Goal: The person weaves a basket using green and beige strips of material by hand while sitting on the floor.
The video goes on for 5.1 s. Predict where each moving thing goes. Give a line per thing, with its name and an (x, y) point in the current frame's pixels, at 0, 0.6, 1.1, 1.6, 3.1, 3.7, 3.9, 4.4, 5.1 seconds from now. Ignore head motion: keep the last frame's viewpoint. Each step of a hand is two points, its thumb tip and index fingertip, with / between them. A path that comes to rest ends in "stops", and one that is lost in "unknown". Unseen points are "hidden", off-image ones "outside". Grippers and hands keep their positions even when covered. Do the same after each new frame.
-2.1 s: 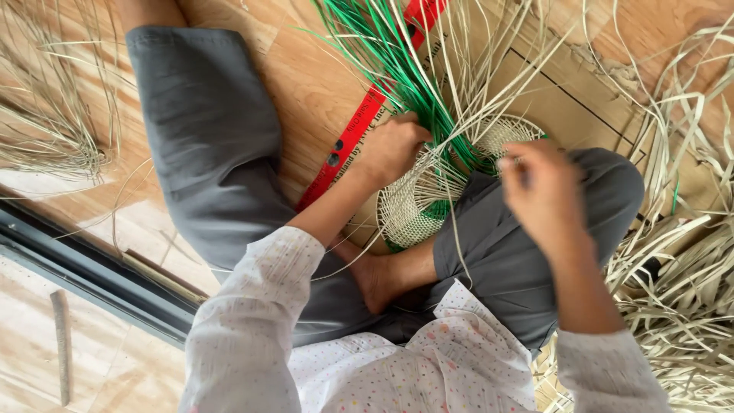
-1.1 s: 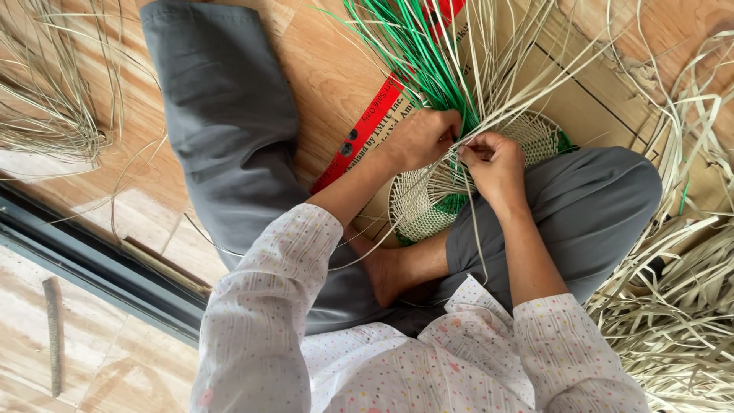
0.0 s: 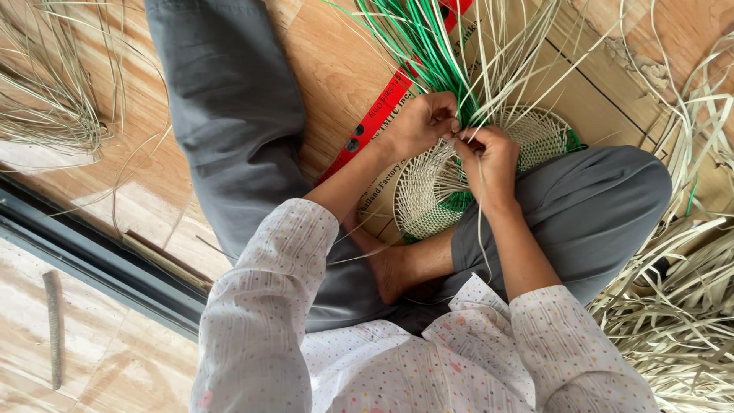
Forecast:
left hand: (457, 124)/(459, 123) (459, 138)/(459, 136) (452, 146)/(450, 140) (448, 130)/(448, 131) (454, 135)/(452, 133) (456, 149)/(455, 147) (455, 145)/(457, 145) (455, 144)/(459, 132) (465, 143)/(460, 140)
right hand: (452, 144)/(456, 136) (476, 110)/(487, 108) (463, 141)/(466, 133) (468, 162)/(471, 155) (476, 164)/(477, 164) (484, 166)/(481, 167) stops

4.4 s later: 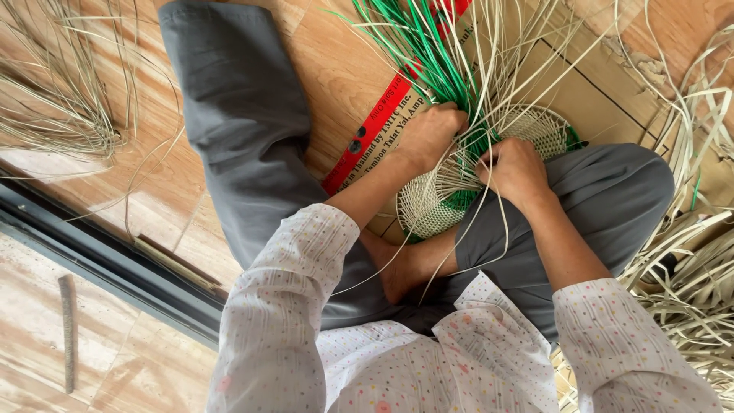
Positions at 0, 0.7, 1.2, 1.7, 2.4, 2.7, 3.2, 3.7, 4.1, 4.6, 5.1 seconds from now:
left hand: (454, 144)/(457, 131) (463, 142)/(458, 139) (451, 146)/(462, 133) (431, 142)/(453, 129) (433, 152)/(440, 108) (439, 150)/(436, 100) (431, 170)/(436, 92) (456, 143)/(455, 132) (433, 154)/(452, 114) (450, 148)/(465, 128) (457, 124)/(457, 122)
right hand: (480, 166)/(479, 165) (480, 164)/(476, 164) (484, 166)/(481, 163) (487, 167)/(481, 162) (484, 168)/(481, 160) (483, 168)/(481, 162) (481, 171)/(480, 167) (487, 171)/(484, 167) (480, 171)/(480, 164) (481, 172)/(481, 165) (466, 155)/(472, 140)

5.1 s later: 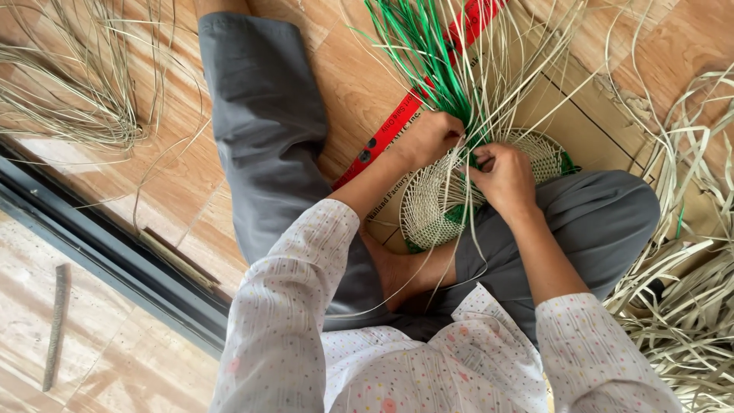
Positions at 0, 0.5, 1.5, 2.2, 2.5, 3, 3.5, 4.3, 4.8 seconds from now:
left hand: (461, 141)/(462, 140) (456, 156)/(463, 143) (456, 149)/(451, 146) (466, 136)/(468, 134) (472, 152)/(474, 130) (463, 153)/(467, 122) (467, 152)/(467, 121) (464, 155)/(469, 124) (456, 151)/(450, 110)
right hand: (469, 169)/(475, 156) (457, 156)/(463, 149) (469, 138)/(475, 135) (482, 138)/(500, 121) (473, 138)/(497, 117) (473, 138)/(481, 139) (472, 139)/(481, 145) (471, 142)/(476, 151) (480, 151)/(461, 136)

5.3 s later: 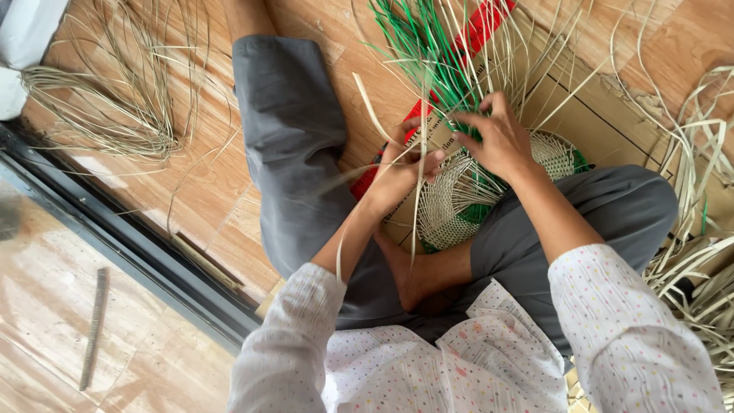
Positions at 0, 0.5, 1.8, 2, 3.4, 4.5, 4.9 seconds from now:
left hand: (445, 160)/(427, 124) (391, 225)/(388, 202) (452, 176)/(452, 171) (451, 176)/(452, 177) (468, 172)/(465, 162) (465, 159)/(461, 139) (454, 166)/(447, 172)
right hand: (459, 134)/(455, 129) (519, 105)/(523, 92) (475, 170)/(466, 164) (467, 161)/(474, 157) (479, 147)/(478, 138) (466, 149)/(476, 141) (463, 153)/(477, 142)

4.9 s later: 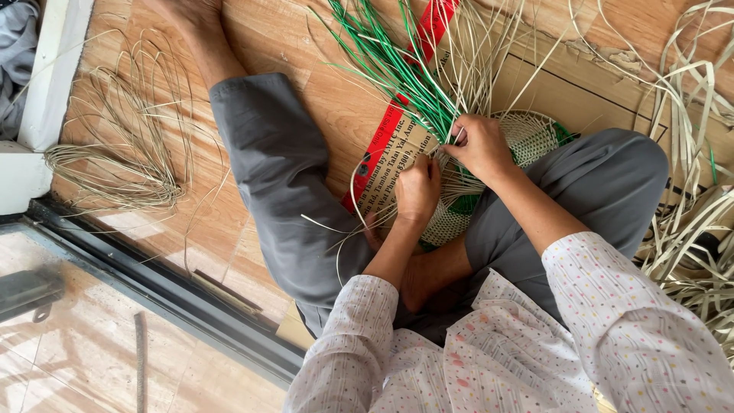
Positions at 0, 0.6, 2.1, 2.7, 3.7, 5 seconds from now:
green and beige woven basket piece with loose strands: (482, 176) (480, 175) (475, 175) (475, 175) (451, 177) outside
left hand: (435, 161)/(430, 169) (377, 187)/(375, 187) (408, 163)/(421, 136) (440, 108)/(440, 117) (408, 149)/(405, 146) (451, 176)/(413, 127)
right hand: (443, 147)/(454, 134) (450, 153)/(457, 132) (469, 197)/(469, 158) (437, 153)/(456, 123) (429, 146)/(445, 132) outside

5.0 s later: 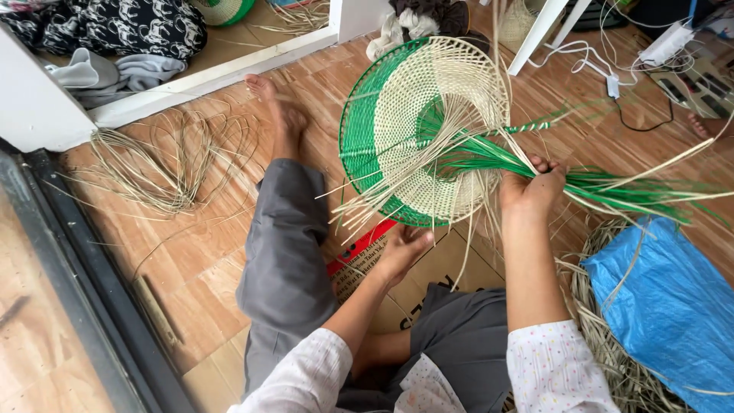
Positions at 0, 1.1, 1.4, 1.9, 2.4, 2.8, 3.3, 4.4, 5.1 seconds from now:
green and beige woven basket piece with loose strands: (427, 132) (431, 208) (405, 214) (406, 206) (409, 194) (411, 193) (403, 196) (370, 258) (374, 257)
left hand: (435, 239)/(411, 218) (370, 197)/(368, 183) (345, 228)/(345, 221) (375, 270)/(362, 251) (427, 289)/(411, 283) (389, 218)/(379, 244) (326, 209)/(326, 211) (416, 300)/(419, 292) (419, 261)/(411, 255)
right hand: (563, 163)/(551, 166) (500, 212)/(496, 217) (475, 244)/(478, 257) (473, 210)/(486, 213) (450, 255)/(449, 249) (439, 236)/(459, 222) (486, 158)/(498, 169) (447, 266)/(449, 264) (466, 226)/(451, 246)

